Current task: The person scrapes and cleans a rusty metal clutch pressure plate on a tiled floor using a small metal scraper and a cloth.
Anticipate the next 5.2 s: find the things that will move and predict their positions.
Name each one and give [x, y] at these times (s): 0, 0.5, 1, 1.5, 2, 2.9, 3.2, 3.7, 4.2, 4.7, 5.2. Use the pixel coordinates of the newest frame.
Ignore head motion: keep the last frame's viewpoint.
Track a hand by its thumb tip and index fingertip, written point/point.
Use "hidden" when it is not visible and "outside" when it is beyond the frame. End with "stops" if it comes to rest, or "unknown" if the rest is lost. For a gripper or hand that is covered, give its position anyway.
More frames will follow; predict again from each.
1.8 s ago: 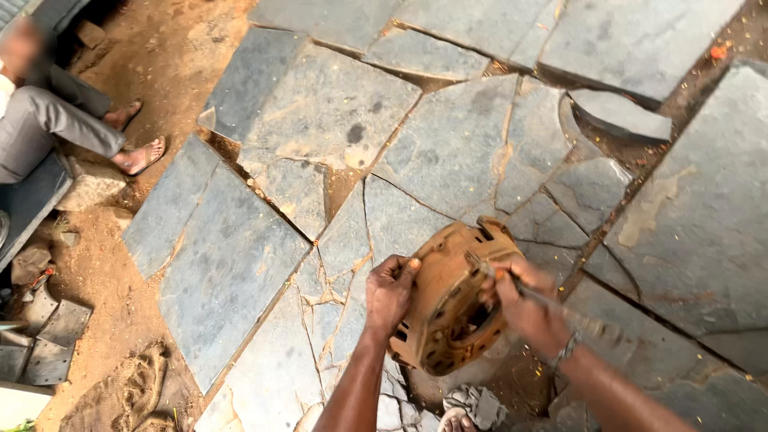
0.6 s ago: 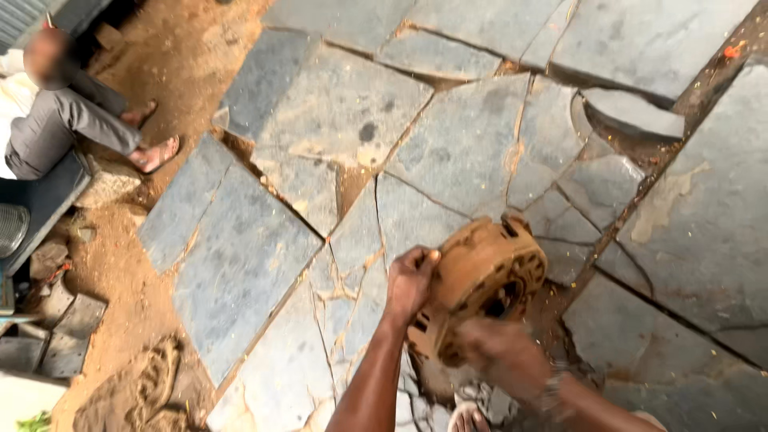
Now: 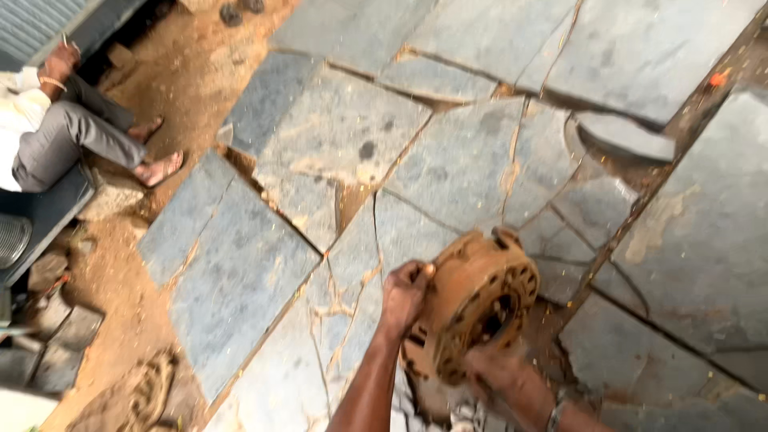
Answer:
metal scraper with ring end: [510, 396] [542, 336] [505, 360] [523, 350] [511, 351] [560, 352] [571, 338] [524, 351] [578, 337] [533, 364] [570, 323]
left hand: [431, 267]/[431, 271] [428, 261]/[432, 268] [433, 266]/[437, 275] [431, 283]/[431, 291] [436, 280]/[429, 286] [428, 284]/[407, 293] [423, 282]/[408, 298] [418, 281]/[409, 291] [427, 283]/[410, 293] stops
right hand: [470, 353]/[482, 372] [499, 321]/[495, 310] [462, 360]/[458, 349] [479, 311]/[480, 300] [485, 325]/[478, 313] [533, 307]/[522, 298] [531, 303]/[519, 299] [506, 313]/[494, 307] [532, 311]/[518, 321] [513, 312]/[505, 303] [526, 288]/[513, 286]

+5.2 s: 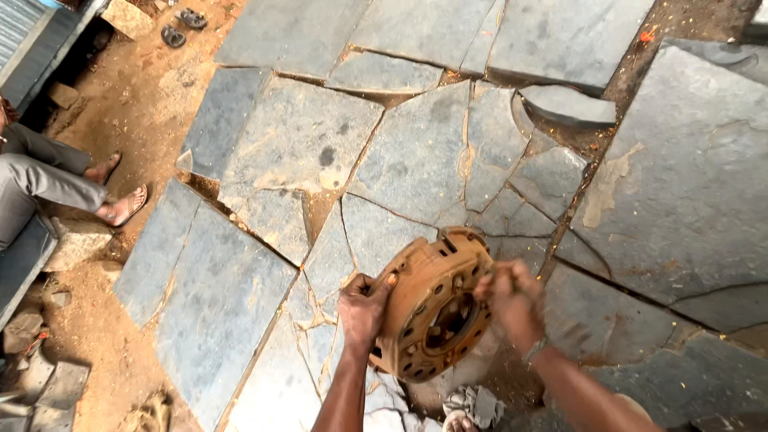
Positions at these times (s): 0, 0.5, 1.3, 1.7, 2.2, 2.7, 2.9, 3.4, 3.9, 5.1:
rusty clutch pressure plate: [432, 305] [433, 302] [410, 326] [440, 342] [469, 316] [478, 319] [482, 287] [444, 296] stops
metal scraper with ring end: [534, 302] [462, 372] [644, 350] outside [545, 289] [543, 313] [537, 319] [520, 334] [525, 279] [528, 323]
left hand: [392, 280]/[383, 292] [393, 286]/[382, 299] [375, 299]/[359, 309] [416, 313]/[396, 313] [457, 327]/[440, 311] [481, 283]/[479, 292] [464, 309]/[466, 281] [430, 316]/[401, 276] [445, 322]/[404, 306] [432, 344]/[410, 297]
right hand: [489, 275]/[476, 274] [449, 334]/[433, 326] [573, 309]/[547, 294] [712, 305]/[659, 298] [519, 278]/[506, 293] [520, 287]/[490, 289] [516, 304]/[506, 296] [486, 304]/[484, 295] [477, 265]/[467, 258] [471, 289]/[465, 285]

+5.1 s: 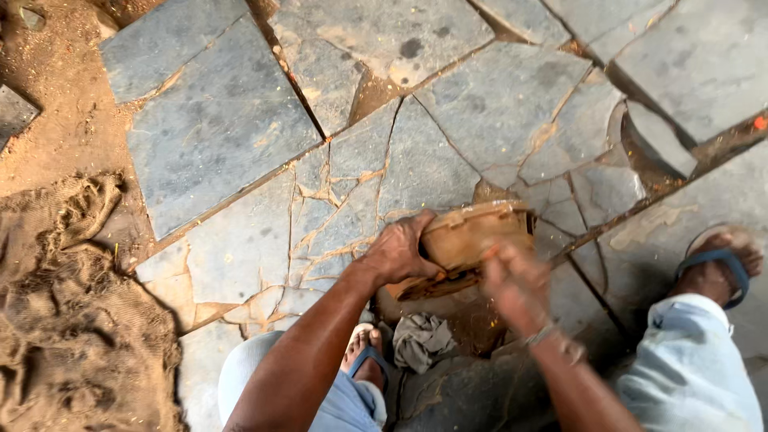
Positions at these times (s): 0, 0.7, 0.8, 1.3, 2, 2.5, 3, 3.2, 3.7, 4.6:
rusty clutch pressure plate: [468, 246] [467, 243] [469, 242] [457, 249] [456, 256] [449, 254] stops
metal scraper with ring end: [532, 300] [556, 285] [587, 279] [535, 279] [542, 272] [527, 289] [516, 302] [546, 286] [524, 282] [516, 283]
left hand: [437, 279]/[431, 228] [441, 280]/[432, 229] [439, 281]/[430, 230] [451, 284]/[429, 229] [427, 283]/[411, 230] [433, 285]/[418, 231] [426, 280]/[418, 223] stops
right hand: [494, 248]/[489, 243] [505, 246]/[497, 240] [534, 236]/[524, 231] [516, 236]/[506, 231] [515, 238]/[511, 226] [498, 248]/[492, 237] [491, 251]/[482, 249] [509, 240]/[500, 235] [485, 246]/[482, 237] [507, 245]/[506, 236]

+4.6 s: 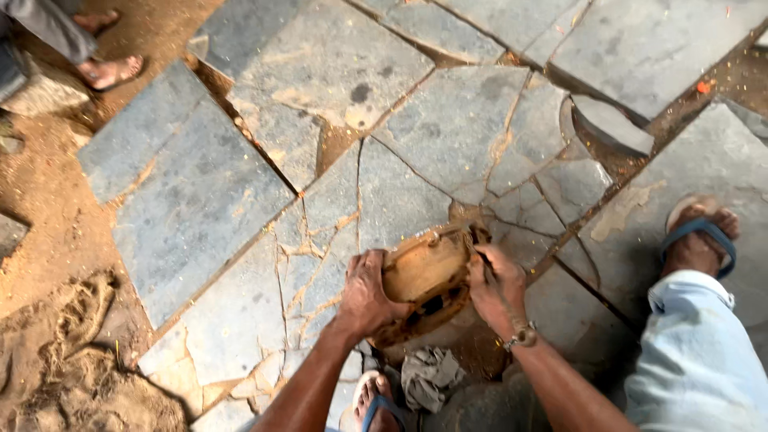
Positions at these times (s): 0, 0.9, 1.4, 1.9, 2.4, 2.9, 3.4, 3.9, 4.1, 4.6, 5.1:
rusty clutch pressure plate: [427, 281] [441, 270] [444, 269] [444, 269] [446, 274] [448, 272] [441, 278] [440, 286] [442, 287] [443, 277] [451, 265]
metal scraper with ring end: [500, 294] [451, 347] [476, 326] [481, 336] [538, 328] [490, 349] [513, 310] [528, 292] [551, 297] [519, 313] [473, 325]
left hand: [409, 308]/[386, 256] [415, 308]/[398, 257] [425, 305]/[412, 250] [421, 304]/[411, 249] [429, 304]/[412, 241] [431, 300]/[411, 245] [429, 309]/[411, 255] [433, 315]/[412, 257] [435, 317]/[416, 263] [437, 310]/[406, 256] [436, 316]/[412, 269]
right hand: [483, 258]/[481, 249] [428, 296]/[423, 292] [452, 280]/[451, 271] [448, 285]/[444, 279] [489, 282]/[482, 276] [471, 305]/[466, 292] [467, 277]/[464, 268] [472, 272]/[463, 272] [493, 261]/[484, 260] [479, 261]/[474, 259] [447, 285]/[441, 276]

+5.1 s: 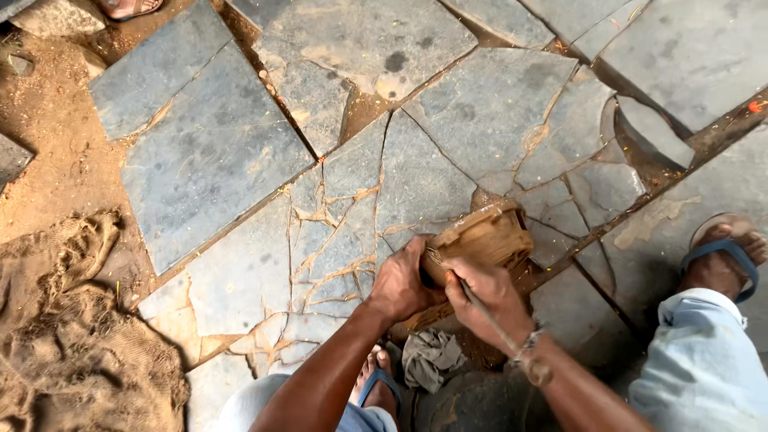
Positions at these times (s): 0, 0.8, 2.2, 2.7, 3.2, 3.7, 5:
rusty clutch pressure plate: [473, 254] [467, 262] [461, 256] [457, 260] [456, 249] [456, 255] [452, 260]
metal scraper with ring end: [490, 318] [572, 271] [496, 335] [527, 320] [519, 340] [545, 311] [518, 327]
left hand: [451, 304]/[431, 252] [453, 306]/[435, 251] [418, 231]/[415, 245] [415, 231]/[410, 240] [415, 225]/[408, 232] [426, 227]/[406, 234] [423, 224]/[409, 231]
right hand: [468, 274]/[463, 264] [514, 243]/[507, 240] [471, 300]/[462, 283] [481, 282]/[479, 278] [494, 286]/[486, 279] [498, 281]/[493, 271] [493, 265]/[483, 266]

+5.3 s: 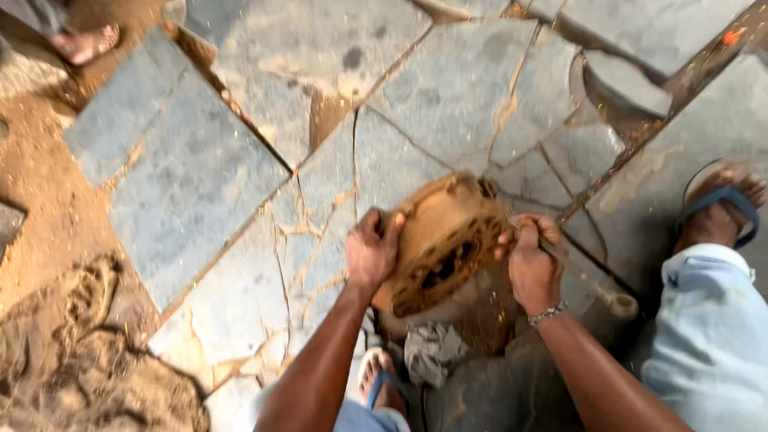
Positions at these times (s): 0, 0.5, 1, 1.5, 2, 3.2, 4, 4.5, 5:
rusty clutch pressure plate: [440, 245] [437, 256] [426, 259] [427, 262] [409, 276] [486, 267] [424, 273] [502, 250] [532, 244]
metal scraper with ring end: [574, 266] [528, 281] [510, 287] [512, 290] [523, 340] [656, 290] hidden hidden hidden
left hand: [401, 224]/[384, 232] [405, 228]/[385, 238] [408, 225]/[395, 234] [406, 225]/[390, 240] [395, 249]/[386, 248] [455, 235]/[445, 232] [385, 248]/[368, 251] [435, 272]/[414, 268] [515, 283]/[504, 270]
right hand: [502, 249]/[481, 275] [480, 249]/[473, 243] [477, 247]/[478, 250] [484, 254]/[482, 253] [506, 315]/[507, 295] [620, 234]/[613, 217] [516, 267]/[506, 273] [494, 228]/[466, 246] [505, 213]/[474, 232]

